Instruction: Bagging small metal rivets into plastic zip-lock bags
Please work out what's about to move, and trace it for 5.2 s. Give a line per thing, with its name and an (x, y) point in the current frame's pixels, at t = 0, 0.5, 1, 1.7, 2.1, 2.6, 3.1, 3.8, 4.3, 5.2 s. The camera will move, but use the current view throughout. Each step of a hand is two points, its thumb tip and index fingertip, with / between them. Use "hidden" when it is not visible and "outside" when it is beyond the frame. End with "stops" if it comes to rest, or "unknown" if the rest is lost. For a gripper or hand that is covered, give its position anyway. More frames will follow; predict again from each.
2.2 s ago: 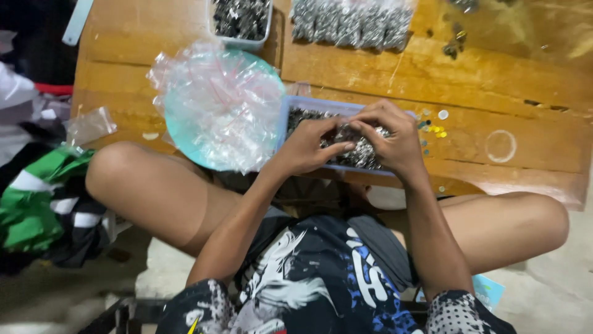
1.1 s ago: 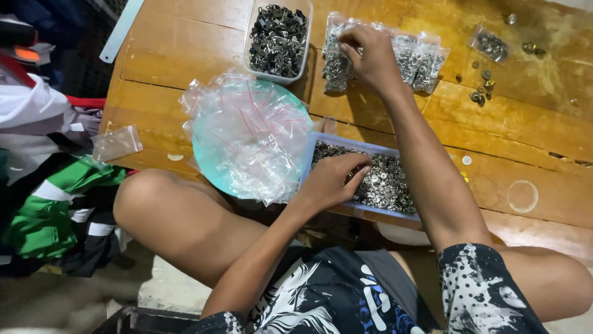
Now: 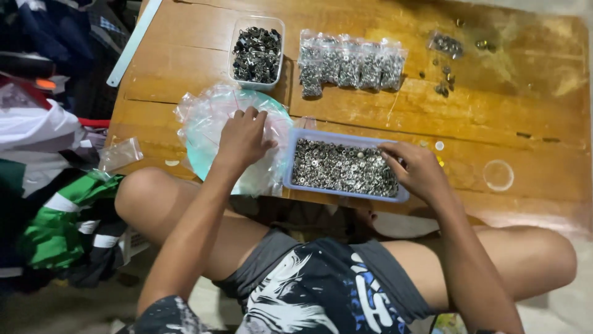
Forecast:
small clear zip-lock bag: hidden (263, 121) (337, 159) (344, 152) (351, 148) (346, 170) stops
left hand: (271, 144)/(264, 115) (270, 124)/(269, 109) (332, 161)/(344, 143) (326, 162)/(333, 145) (315, 149)/(323, 139) (345, 169)/(345, 166) (349, 183)/(351, 157) (352, 183)/(357, 150) (353, 181)/(354, 150) (346, 183)/(354, 158)
right hand: (382, 157)/(377, 146) (378, 160)/(371, 149) (352, 163)/(346, 156) (368, 151)/(361, 153) (371, 150)/(373, 151) (346, 177)/(348, 174) (350, 172)/(346, 163) (353, 166)/(353, 160) (357, 162)/(357, 159) (352, 171)/(359, 161)

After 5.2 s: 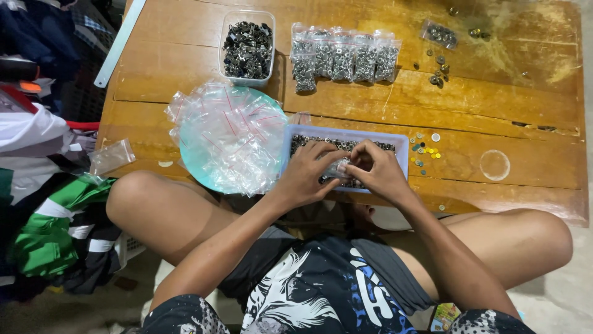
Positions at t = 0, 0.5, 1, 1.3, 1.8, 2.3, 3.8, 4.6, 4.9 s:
small clear zip-lock bag: (337, 169) (341, 174) (341, 173) (344, 174) (337, 166) (337, 159) (337, 160) (326, 145) (327, 146)
left hand: (340, 180)/(347, 154) (339, 181)/(353, 154) (345, 187)/(350, 155) (348, 186)/(351, 152) (341, 175)/(345, 149) (340, 170)/(341, 142) (342, 170)/(343, 145) (337, 150)/(337, 136) (339, 149)/(340, 137)
right hand: (346, 167)/(352, 157) (343, 170)/(345, 166) (342, 165)/(340, 168) (347, 166)/(344, 168) (349, 162)/(342, 166) (350, 171)/(345, 163) (351, 154)/(343, 138) (352, 160)/(347, 153) (356, 150)/(354, 141)

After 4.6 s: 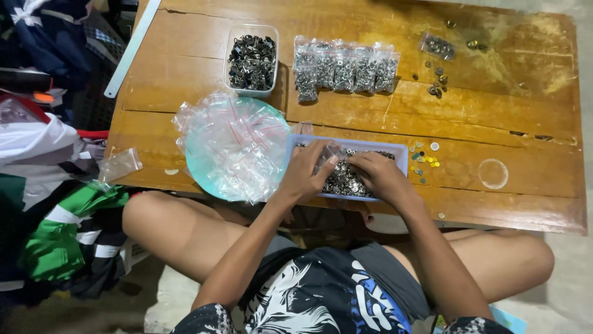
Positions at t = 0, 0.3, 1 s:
small clear zip-lock bag: (328, 156) (329, 157) (341, 158)
left hand: (338, 161)/(339, 147) (340, 160)/(341, 147) (349, 169)/(348, 147)
right hand: (353, 170)/(348, 162) (357, 160)/(355, 152) (361, 155)/(365, 147)

